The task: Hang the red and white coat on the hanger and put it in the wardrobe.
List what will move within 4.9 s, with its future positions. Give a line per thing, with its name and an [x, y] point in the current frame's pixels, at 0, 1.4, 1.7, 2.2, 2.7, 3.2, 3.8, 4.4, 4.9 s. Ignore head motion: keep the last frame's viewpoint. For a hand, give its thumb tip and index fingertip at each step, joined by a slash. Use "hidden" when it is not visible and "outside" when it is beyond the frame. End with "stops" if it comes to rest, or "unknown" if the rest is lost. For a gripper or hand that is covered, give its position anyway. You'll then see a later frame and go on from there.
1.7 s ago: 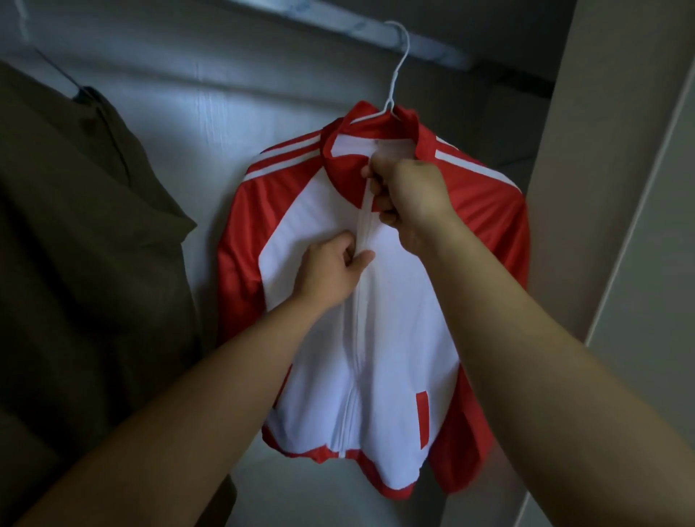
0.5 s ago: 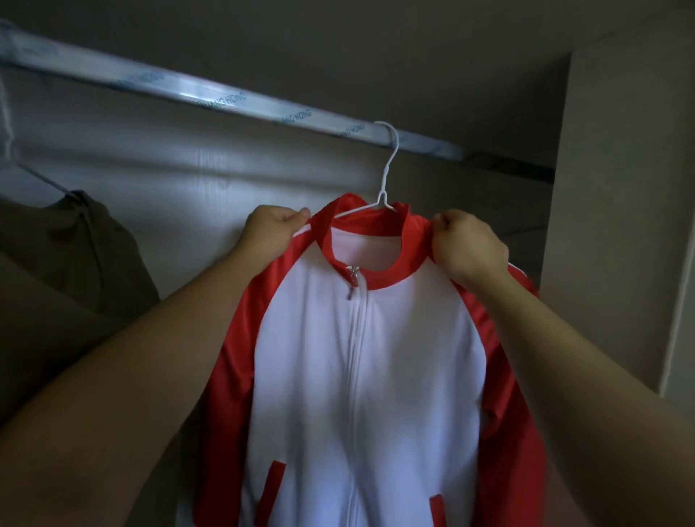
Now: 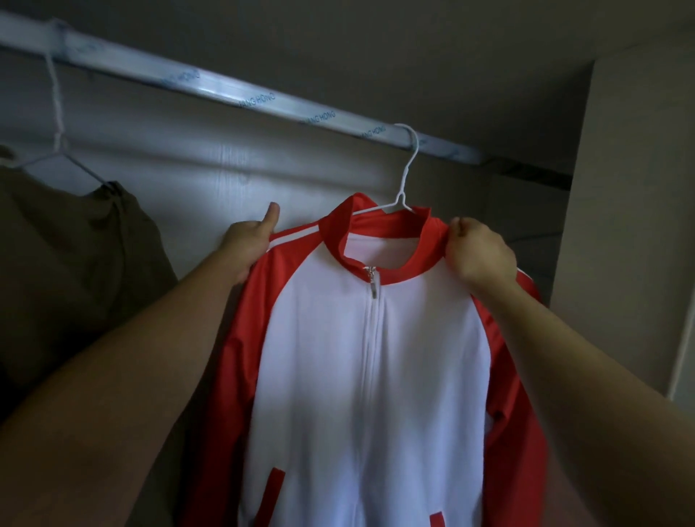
red and white jacket: [371, 380] [374, 371] [376, 366] [380, 353] [379, 356] [373, 366] [377, 369] [386, 373] [383, 391]
white wire hanger: [401, 196] [400, 197] [403, 197] [404, 196] [404, 196] [387, 195] [375, 192] [380, 186] [382, 161]
left hand: [279, 201]/[281, 238] [356, 189]/[346, 216] [343, 178]/[343, 199] [367, 193]/[363, 195] [352, 179]/[350, 194] [308, 208]/[312, 223] [305, 216]/[305, 226] [319, 200]/[330, 223] [353, 210]/[342, 205]
right hand: [456, 226]/[447, 242] [447, 221]/[446, 244] [422, 212]/[427, 210] [428, 198]/[437, 209] [449, 182]/[444, 195] [481, 256]/[494, 282] [492, 312]/[512, 303] [454, 243]/[472, 280] [420, 238]/[438, 267]

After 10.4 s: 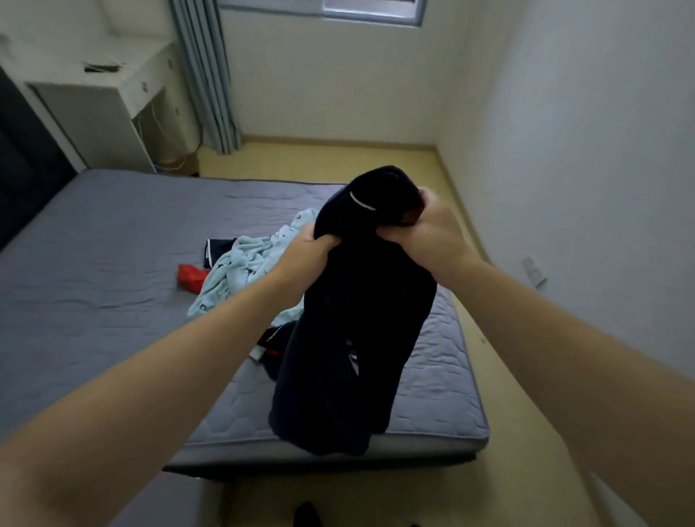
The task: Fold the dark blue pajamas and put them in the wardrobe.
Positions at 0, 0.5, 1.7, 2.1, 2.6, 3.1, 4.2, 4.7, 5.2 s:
dark blue pajama top: [353, 315] [392, 296] [458, 324] [428, 306] [433, 312] [463, 322] [468, 324] [497, 341] [472, 287]
left hand: [344, 238]/[355, 229] [382, 248]/[388, 229] [422, 292]/[415, 279] [490, 217]/[483, 198] [411, 280]/[430, 248] [444, 243]/[456, 224] [445, 339]/[454, 307] [438, 288]/[441, 285] [450, 214]/[433, 213]
right hand: [382, 231]/[393, 202] [533, 160]/[527, 175] [609, 204]/[597, 186] [534, 289]/[547, 196] [540, 211]/[525, 192] [586, 215]/[583, 219] [584, 230]/[549, 211] [665, 266]/[673, 255] [628, 195]/[623, 187]

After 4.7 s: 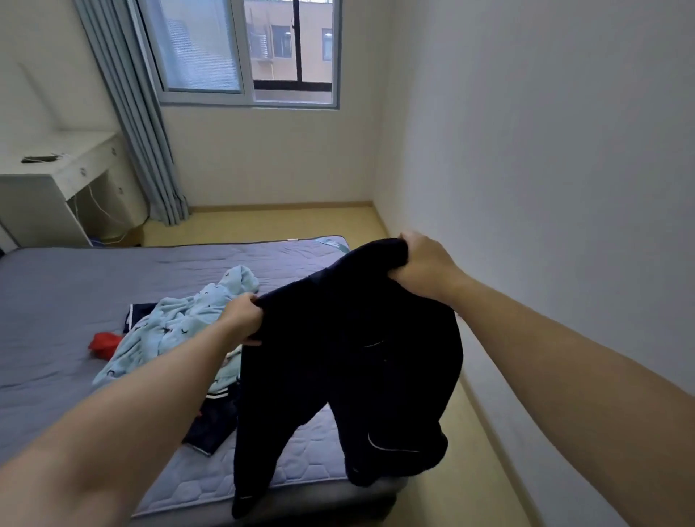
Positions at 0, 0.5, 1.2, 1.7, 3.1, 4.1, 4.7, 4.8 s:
dark blue pajama top: [347, 359] [348, 299] [349, 233] [341, 225] [348, 239] [329, 302] [313, 335] [312, 335]
left hand: [259, 310]/[267, 309] [271, 248]/[258, 248] [281, 217]/[278, 232] [279, 207]/[278, 221] [357, 260]/[359, 261] [292, 339]/[292, 341] [255, 367]/[242, 377] [262, 369]/[247, 378]
right hand: [391, 265]/[397, 257] [415, 219]/[412, 213] [380, 191]/[373, 186] [351, 186]/[350, 187] [331, 210]/[323, 207] [294, 271]/[298, 269] [267, 301]/[258, 297] [275, 309]/[263, 305]

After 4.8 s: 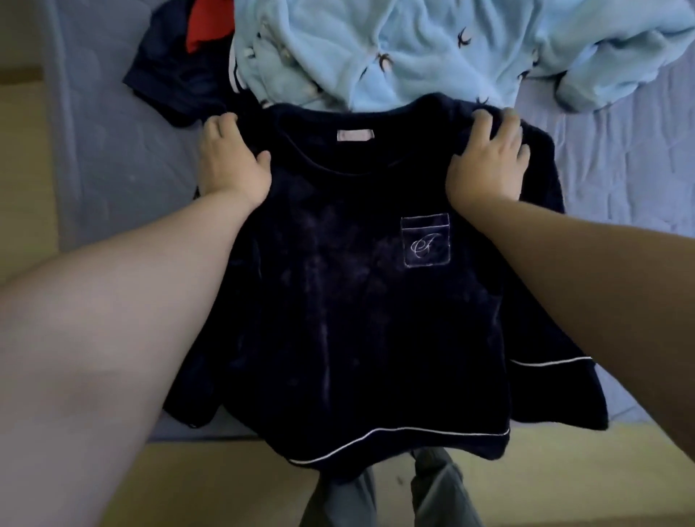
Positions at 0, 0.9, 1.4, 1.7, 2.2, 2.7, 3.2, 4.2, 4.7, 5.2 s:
dark blue pajama top: [369, 277] [350, 288] [335, 310] [336, 308] [351, 294] [369, 284] [380, 293] [432, 280] [455, 282] [387, 267]
left hand: [263, 152]/[231, 119] [217, 420]/[235, 427] [263, 418]/[258, 396] [246, 419]/[242, 417] [230, 443]/[191, 448] [381, 439]/[378, 409] [419, 429]/[434, 401] [539, 300]/[501, 289] [520, 279]/[509, 285] [394, 300]/[396, 301]
right hand: [461, 165]/[478, 120] [279, 457]/[298, 406] [316, 438]/[314, 404] [308, 439]/[313, 416] [347, 428]/[350, 403] [473, 408]/[502, 389] [477, 418]/[486, 405] [590, 369]/[574, 363] [525, 418]/[499, 402] [460, 310]/[450, 311]

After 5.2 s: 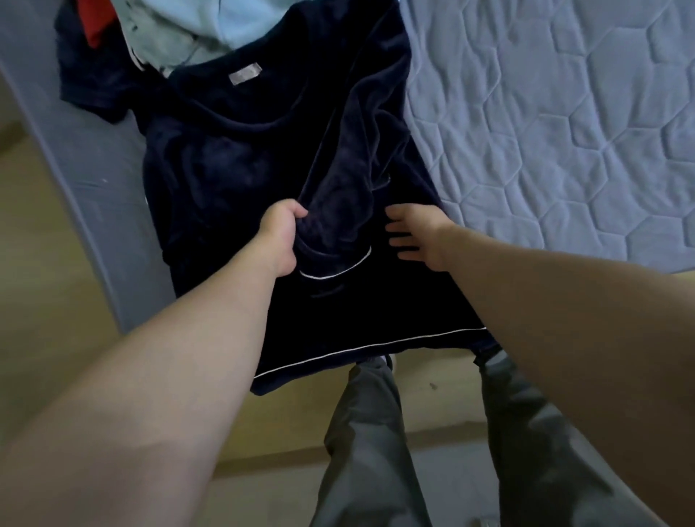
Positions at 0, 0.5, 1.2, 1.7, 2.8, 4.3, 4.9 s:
dark blue pajama top: [299, 190] [301, 194] [349, 187] [310, 177] [300, 195] [302, 216] [298, 221]
left hand: [309, 219]/[322, 220] [312, 166]/[312, 156] [346, 53]/[351, 47] [360, 169]/[340, 189] [353, 278]/[356, 267] [312, 262]/[318, 267] [304, 266]/[311, 277]
right hand: [386, 211]/[383, 215] [402, 140]/[379, 168] [433, 126]/[421, 131] [398, 169]/[421, 142] [379, 222]/[385, 223] [337, 289]/[344, 295] [367, 322]/[357, 315]

